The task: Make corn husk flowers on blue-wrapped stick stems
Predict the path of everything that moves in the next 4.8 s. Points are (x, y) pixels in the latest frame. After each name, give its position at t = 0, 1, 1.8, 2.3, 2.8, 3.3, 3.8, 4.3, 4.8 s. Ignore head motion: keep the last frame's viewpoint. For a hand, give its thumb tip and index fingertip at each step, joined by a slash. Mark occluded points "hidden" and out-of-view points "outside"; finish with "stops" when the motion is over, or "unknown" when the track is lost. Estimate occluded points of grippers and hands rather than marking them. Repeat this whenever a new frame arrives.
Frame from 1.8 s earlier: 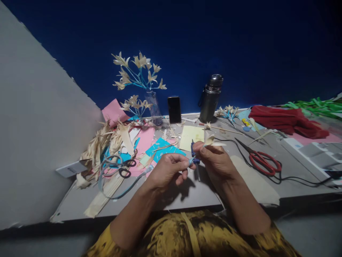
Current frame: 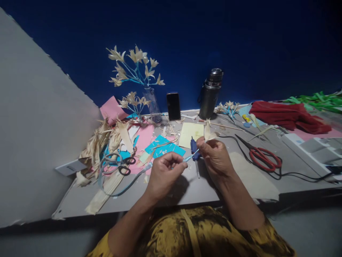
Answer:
corn husk flower on blue-wrapped stem: (202, 144) (185, 137) (186, 139) (186, 134) (186, 133) (185, 133) (185, 133) (185, 132) (191, 132)
blue hot glue gun: (195, 150) (195, 149) (212, 137) (200, 148) (196, 148) (194, 148) (194, 149) (198, 147) (194, 150)
left hand: (188, 163)/(183, 164) (178, 153)/(173, 155) (184, 144)/(178, 145) (182, 144)/(179, 146) (181, 144)/(178, 146) (181, 145)/(178, 147) (181, 145)/(178, 147) (181, 144)/(177, 147) (185, 146)/(181, 147)
right hand: (197, 143)/(201, 147) (197, 153)/(200, 151) (213, 146)/(211, 142) (202, 157)/(198, 157) (198, 156)/(196, 158) (199, 157)/(197, 159) (199, 156)/(197, 158) (199, 155)/(198, 154) (197, 149)/(196, 145)

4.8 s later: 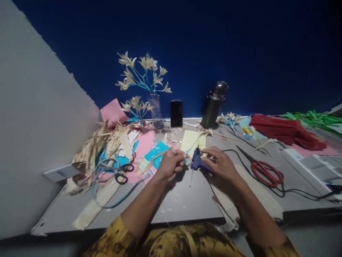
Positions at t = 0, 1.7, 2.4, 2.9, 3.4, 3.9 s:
corn husk flower on blue-wrapped stem: (196, 141) (202, 146) (202, 149) (188, 140) (184, 139) (184, 138)
left hand: (189, 156)/(185, 157) (192, 160)/(190, 163) (193, 161)/(190, 164) (187, 157)/(184, 160) (185, 156)/(182, 158) (184, 155)/(181, 158)
right hand: (201, 159)/(199, 155) (202, 148)/(197, 148) (200, 148)/(201, 152) (208, 144)/(207, 148) (207, 145)/(205, 149) (206, 145)/(204, 149)

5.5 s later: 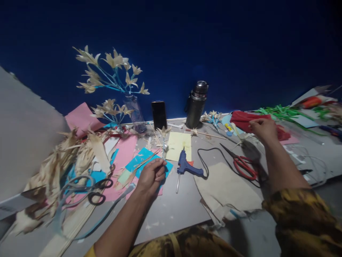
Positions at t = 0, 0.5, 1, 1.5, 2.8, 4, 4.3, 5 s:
corn husk flower on blue-wrapped stem: (164, 143) (164, 143) (166, 143) (176, 147) (185, 150) (186, 151) (180, 147) (169, 144)
long thin pale yellow strip: (242, 141) (240, 143) (224, 162) (191, 201) (167, 209) (179, 209) (192, 201) (184, 199)
short pale yellow strip: (234, 128) (234, 128) (210, 142) (171, 166) (172, 179) (176, 180) (177, 178) (186, 175)
left hand: (165, 161)/(163, 163) (166, 160)/(164, 163) (168, 161)/(165, 164) (172, 165)/(170, 167) (178, 169)/(176, 174) (174, 170)/(175, 173) (175, 167)/(174, 172) (170, 164)/(168, 168)

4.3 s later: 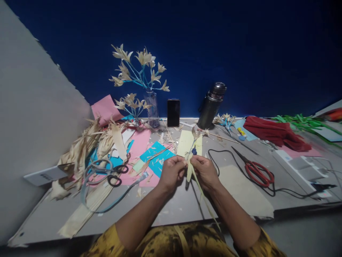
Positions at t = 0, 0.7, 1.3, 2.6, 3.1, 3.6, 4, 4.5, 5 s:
corn husk flower on blue-wrapped stem: (193, 143) (184, 139) (189, 142) (194, 145) (195, 147) stops
long thin pale yellow strip: (203, 194) (195, 192) (189, 204) (216, 192) stops
short pale yellow strip: (189, 171) (197, 170) (186, 178) (229, 148) stops
left hand: (187, 161)/(185, 166) (183, 158)/(180, 162) (187, 161)/(184, 163) (190, 162)/(189, 167) (190, 161)/(191, 165) (190, 163)/(190, 167) (190, 163)/(187, 167) (190, 160)/(186, 168) (193, 165)/(191, 168)
right hand: (190, 159)/(190, 164) (200, 157)/(200, 162) (186, 166)/(187, 172) (198, 148)/(194, 153) (193, 149)/(193, 152) (197, 147)/(198, 152) (198, 146)/(200, 153) (197, 148)/(198, 153) (199, 148)/(195, 152)

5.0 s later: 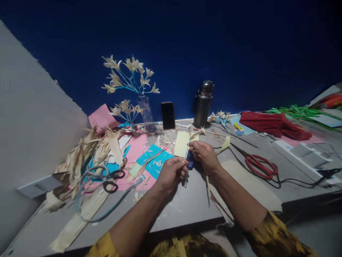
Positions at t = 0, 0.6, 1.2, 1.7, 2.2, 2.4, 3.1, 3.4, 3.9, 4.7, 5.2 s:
corn husk flower on blue-wrapped stem: (191, 143) (192, 144) (188, 140) (194, 140) (181, 146) (169, 145) (177, 137) (177, 134) (171, 130) (178, 139) (185, 141)
small corn husk flower: (202, 131) (202, 131) (202, 131) (202, 131) (202, 131) (202, 131) (202, 131) (202, 131) (204, 115) (192, 135) (196, 135)
left hand: (188, 162)/(187, 165) (188, 162)/(187, 166) (185, 159)/(185, 161) (185, 161)/(186, 161) (181, 158)/(183, 158) (181, 157)/(180, 158) (183, 158)/(183, 157) (184, 158)/(185, 157) (176, 147)/(177, 147) (182, 152)/(185, 155) (182, 153)/(184, 154)
right hand: (192, 143)/(189, 149) (188, 148)/(190, 153) (194, 140)/(190, 145) (188, 150)/(188, 149) (183, 156)/(181, 152) (183, 158)/(178, 155) (211, 131)/(210, 134) (211, 136)/(213, 136) (206, 126)/(204, 128) (183, 146)/(183, 149) (184, 145)/(186, 148)

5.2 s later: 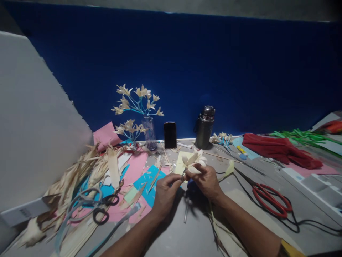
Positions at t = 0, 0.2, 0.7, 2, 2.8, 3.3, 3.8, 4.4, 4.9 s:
corn husk flower on blue-wrapped stem: (187, 166) (185, 168) (178, 167) (179, 165) (186, 161) (182, 159) (180, 160) (182, 154) (179, 156)
small corn husk flower: (199, 159) (199, 159) (195, 169) (190, 168) (193, 165) (187, 155) (188, 155) (192, 152) (190, 153)
right hand: (187, 171)/(189, 173) (188, 171)/(187, 174) (185, 174)/(189, 182) (188, 173)/(189, 181) (189, 172)/(189, 179) (187, 174)/(188, 176) (184, 174)/(183, 176) (184, 173)/(185, 177) (183, 176)/(185, 179)

